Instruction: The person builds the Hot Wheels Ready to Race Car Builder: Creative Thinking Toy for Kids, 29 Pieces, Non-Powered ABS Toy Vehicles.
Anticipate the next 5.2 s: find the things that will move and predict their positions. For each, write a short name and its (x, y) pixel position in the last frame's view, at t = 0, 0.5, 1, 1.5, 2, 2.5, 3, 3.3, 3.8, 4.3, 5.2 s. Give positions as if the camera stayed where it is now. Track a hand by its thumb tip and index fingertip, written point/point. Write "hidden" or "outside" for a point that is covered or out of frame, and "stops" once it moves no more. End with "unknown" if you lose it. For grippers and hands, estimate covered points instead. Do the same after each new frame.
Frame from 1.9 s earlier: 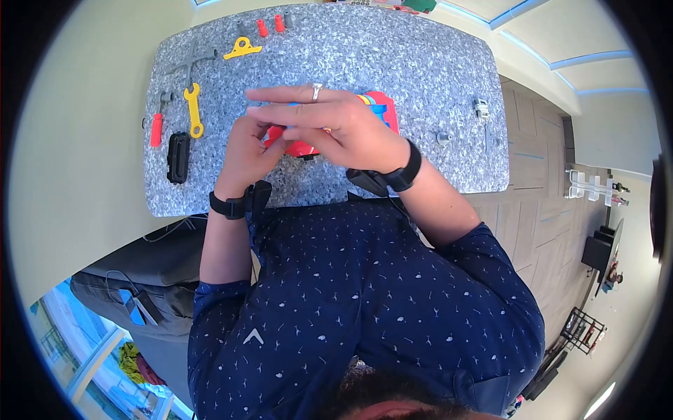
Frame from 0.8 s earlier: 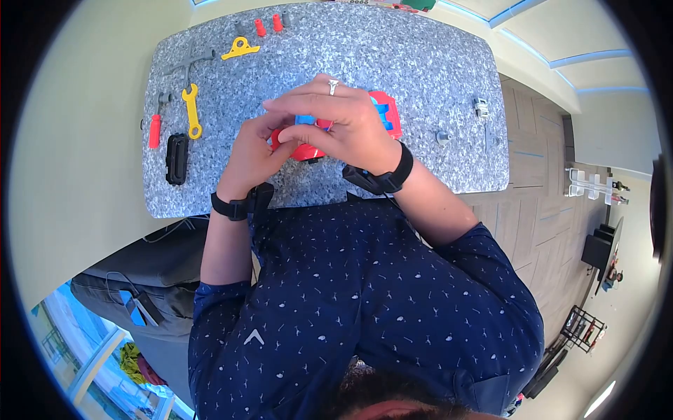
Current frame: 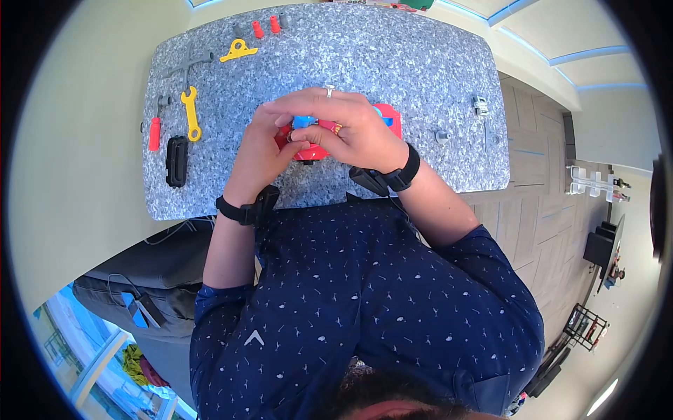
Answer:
red toy car with yellow underside: (332, 130) (323, 120) (323, 120) (321, 119) (317, 119) (317, 119) (318, 117) (317, 118) (317, 119) (376, 98) (348, 151)
blue-handled toy screwdriver: (303, 123) (488, 103) (490, 107) (432, 106) (371, 118) (371, 118) (470, 121) (504, 140) (496, 133) (503, 117) (376, 103)
silver toy engine block: (480, 106) (479, 105) (479, 105) (410, 98) (354, 117) (355, 116) (361, 114) (362, 114) (358, 103) hidden hidden
flat gray bumper plate with ring: (490, 136) (490, 136) (490, 136) (490, 136) (490, 136) (490, 136) (490, 136) (490, 136) (493, 136) (524, 113) (352, 97)
left hand: (300, 145)/(301, 114) (286, 134)/(290, 97) (286, 134)/(283, 94) (314, 146)/(322, 107) (314, 145)/(321, 106) (315, 144)/(323, 107) (316, 152)/(322, 107) (343, 146)/(363, 110) (356, 119)/(365, 97) (379, 116)/(381, 77) (352, 127)/(340, 100)
right hand: (301, 131)/(268, 107) (471, 93)/(476, 80) (483, 107)/(482, 99) (412, 105)/(414, 94) (362, 123)/(364, 113) (361, 123)/(361, 110) (451, 115)/(460, 100) (490, 135)/(501, 129) (483, 130)/(491, 126) (481, 96)/(487, 99) (362, 108)/(346, 84)

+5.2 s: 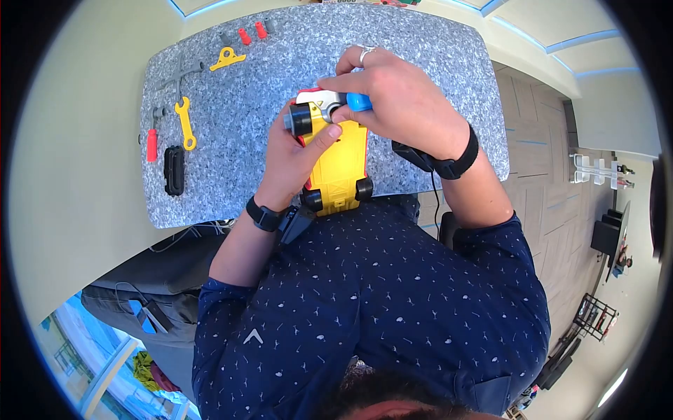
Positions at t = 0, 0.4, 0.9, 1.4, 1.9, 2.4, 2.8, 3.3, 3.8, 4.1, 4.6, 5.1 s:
red toy car with yellow underside: (334, 152) (314, 141) (284, 129) (307, 140) (308, 146) (311, 147) (304, 141) (283, 132) (272, 121) (263, 116) (272, 118) (282, 121)
blue-handled toy screwdriver: (359, 102) (442, 70) (448, 155) (408, 139) (369, 127) (375, 128) (386, 114) (358, 127) (355, 122) (348, 132) (345, 145) (347, 152)
flat gray bumper plate with ring: (322, 100) (296, 89) (256, 80) (293, 93) (298, 100) (302, 104) (288, 96) (269, 91) (270, 94) (284, 106) (296, 113) (302, 119)
gray plastic screw: (434, 130) (434, 130) (436, 132) (363, 137) (316, 134) (327, 126) (306, 113) (286, 107) (286, 106) (290, 114) (299, 122) (306, 126)
left hand: (337, 128)/(324, 101) (302, 116)/(296, 99) (261, 103)/(258, 90) (302, 121)/(285, 96) (308, 132)/(288, 99) (315, 135)/(290, 103) (313, 130)/(281, 99) (293, 121)/(254, 96) (291, 130)/(244, 100) (276, 128)/(240, 93) (288, 129)/(252, 97) (293, 132)/(262, 99)
right hand: (345, 108)/(327, 85) (407, 73)/(407, 47) (438, 161)/(430, 133) (366, 142)/(348, 123) (331, 141)/(324, 123) (335, 136)/(341, 122) (365, 121)/(369, 87) (365, 166)/(398, 128) (359, 143)/(372, 114) (343, 149)/(357, 127) (338, 140)/(334, 150) (342, 138)/(327, 150)

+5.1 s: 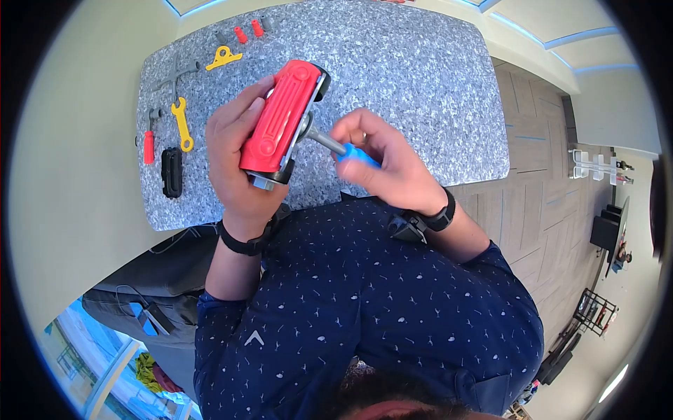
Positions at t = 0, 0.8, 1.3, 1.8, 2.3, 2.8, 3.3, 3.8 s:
red toy car with yellow underside: (281, 123) (285, 127) (262, 114) (285, 123) (325, 86) stops
blue-handled toy screwdriver: (348, 153) (355, 162) (369, 143) (364, 132) (399, 97) (417, 86) (412, 89) (414, 93)
silver toy engine block: hidden hidden hidden (323, 115) (362, 78) stops
left hand: (292, 133)/(260, 101) (299, 137)/(263, 105) (290, 122)/(283, 95) (317, 139)/(337, 109) (277, 119)/(270, 86) (276, 113)/(270, 88) (274, 114)/(268, 89) (270, 112)/(263, 89)
right hand: (343, 139)/(327, 152) (335, 176)/(329, 181) (336, 147)/(342, 153) (347, 108)/(344, 109) (384, 75)/(382, 79) (404, 83)/(416, 77) (402, 90)/(416, 82) (406, 87)/(419, 83)

